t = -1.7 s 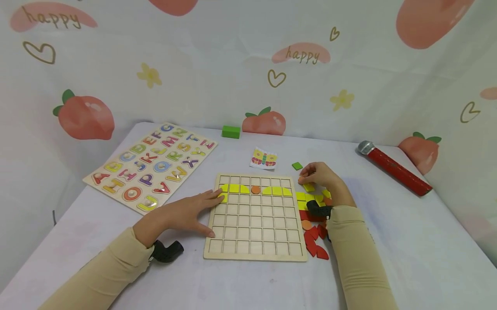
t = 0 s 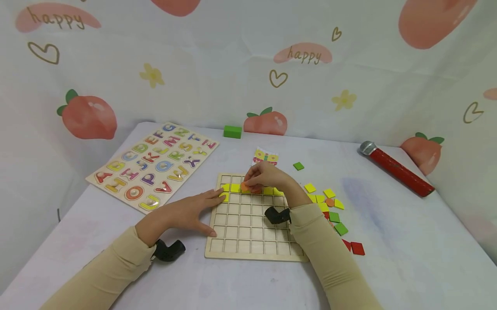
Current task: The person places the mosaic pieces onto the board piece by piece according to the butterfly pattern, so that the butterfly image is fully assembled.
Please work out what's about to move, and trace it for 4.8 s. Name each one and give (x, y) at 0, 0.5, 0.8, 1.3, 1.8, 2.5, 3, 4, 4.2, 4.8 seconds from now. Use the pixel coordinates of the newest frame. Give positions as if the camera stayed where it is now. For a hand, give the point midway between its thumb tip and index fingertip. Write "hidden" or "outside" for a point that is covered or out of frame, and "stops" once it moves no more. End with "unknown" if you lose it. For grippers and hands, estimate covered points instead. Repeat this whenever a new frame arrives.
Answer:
orange round mosaic piece: (245, 188) (234, 197) stops
yellow square mosaic piece: (310, 188) (310, 188) (310, 188) (310, 188) (310, 188) (309, 188) (309, 186) (250, 195) (247, 197) (246, 198)
right hand: (243, 185) (233, 195) (233, 196) (260, 183) (297, 178) (309, 187) (308, 185) (250, 193) (246, 196) (245, 198)

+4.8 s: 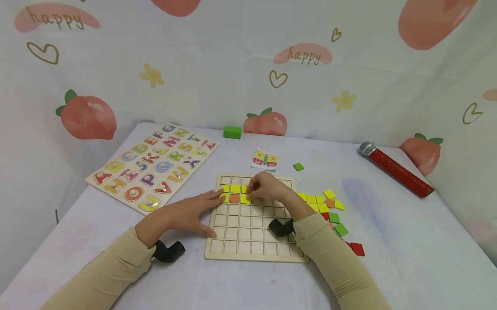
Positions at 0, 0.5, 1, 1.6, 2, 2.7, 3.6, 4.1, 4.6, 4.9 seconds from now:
green square mosaic piece: (298, 166) (298, 167) (298, 167) (299, 166) (293, 171) (264, 192) (257, 199) stops
right hand: (244, 198) (267, 170) (296, 161) (299, 165) (293, 168) (264, 189) (257, 197) (283, 185) (301, 195) (301, 198)

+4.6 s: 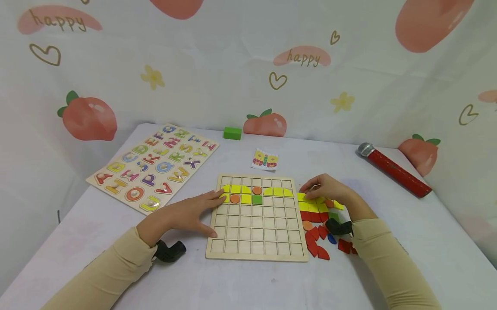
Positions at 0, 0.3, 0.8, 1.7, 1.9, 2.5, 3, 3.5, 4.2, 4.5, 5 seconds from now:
yellow square mosaic piece: (302, 197) (302, 197) (295, 194) (269, 199) stops
orange round mosaic piece: (329, 203) (329, 203) (329, 203) (329, 203) (329, 203) (329, 203) (329, 203) (329, 203) (330, 204) (329, 203) (299, 198)
right hand: (300, 195) (301, 198) (292, 192) (267, 197) (267, 198) (271, 198) (301, 207) (328, 208) (326, 206) (325, 203) (296, 196)

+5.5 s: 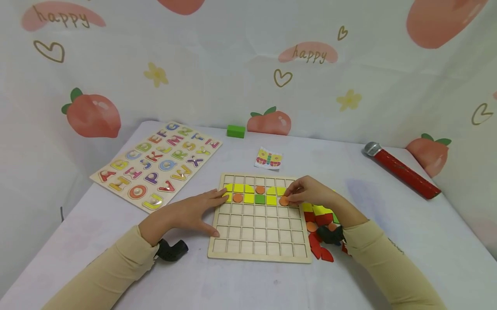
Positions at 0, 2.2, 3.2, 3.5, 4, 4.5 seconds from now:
yellow square mosaic piece: hidden (315, 198) (294, 201) stops
right hand: (284, 199) (312, 198) (292, 200) (295, 200) (314, 197) (323, 203)

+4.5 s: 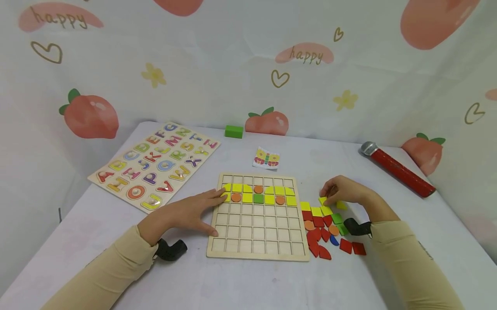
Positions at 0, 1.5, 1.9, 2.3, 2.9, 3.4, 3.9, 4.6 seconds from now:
yellow angled mosaic piece: (323, 201) (230, 203) (226, 205) stops
yellow square mosaic piece: (305, 206) (305, 206) (305, 206) (305, 206) (305, 206) (305, 206) (306, 206) (285, 199)
right hand: (320, 202) (229, 201) (225, 204) (227, 204) (274, 203) (303, 203) (304, 207) (282, 197)

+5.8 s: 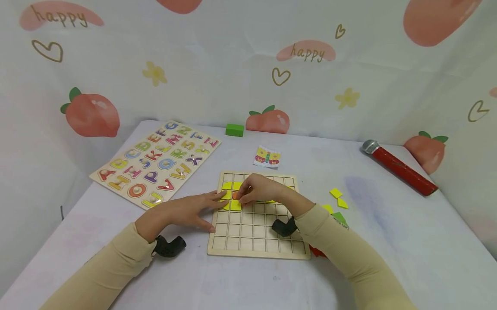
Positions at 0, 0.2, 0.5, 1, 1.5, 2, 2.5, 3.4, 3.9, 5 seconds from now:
yellow square mosaic piece: (335, 193) (335, 193) (335, 193) (335, 193) (334, 193) (334, 191) (320, 191) (260, 200) (248, 206) (248, 206)
right hand: (236, 203) (240, 201) (259, 195) (303, 190) (332, 188) (333, 192) (316, 189) (258, 197) (250, 203) (297, 207)

